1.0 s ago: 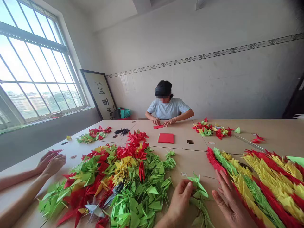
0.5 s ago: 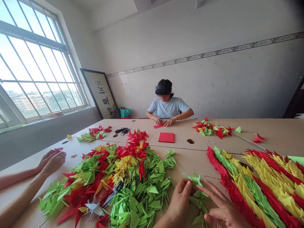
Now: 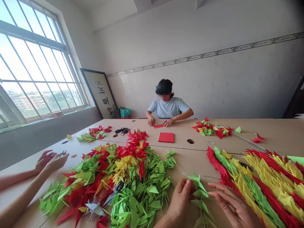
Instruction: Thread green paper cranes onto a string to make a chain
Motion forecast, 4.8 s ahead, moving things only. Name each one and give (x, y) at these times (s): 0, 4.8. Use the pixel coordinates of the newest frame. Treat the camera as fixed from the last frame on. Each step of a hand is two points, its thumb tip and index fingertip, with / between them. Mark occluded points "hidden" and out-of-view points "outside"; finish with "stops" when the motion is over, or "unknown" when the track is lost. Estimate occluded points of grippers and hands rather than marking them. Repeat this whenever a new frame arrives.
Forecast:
string of green paper cranes: (200, 201) outside
right hand: (214, 197)/(208, 192) outside

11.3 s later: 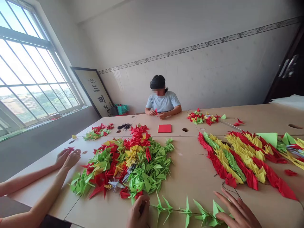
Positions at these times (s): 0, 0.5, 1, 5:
string of green paper cranes: (195, 213) (189, 212) (180, 211) (211, 216)
left hand: (149, 200)/(150, 203) (150, 202)/(151, 205) (150, 203)/(152, 205) (206, 219)/(205, 212)

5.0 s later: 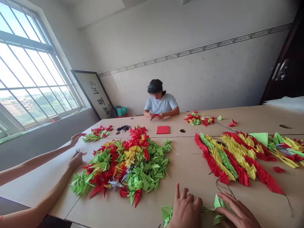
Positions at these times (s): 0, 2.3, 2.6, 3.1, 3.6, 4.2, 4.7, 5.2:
string of green paper cranes: (206, 211) (205, 210) (199, 211) (191, 207) (189, 208) (184, 207) (177, 205) (180, 205)
left hand: (200, 213)/(200, 207) (205, 220)/(203, 208) (200, 225)/(195, 196) (189, 213)/(188, 198) (188, 213)/(187, 190) (179, 224)/(178, 191) (170, 220)/(171, 201) (163, 216)/(168, 205)

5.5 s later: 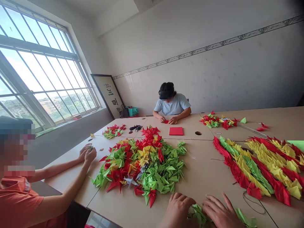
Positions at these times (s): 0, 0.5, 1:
left hand: (196, 223)/(198, 207) (195, 215)/(198, 213) (185, 225)/(180, 198)

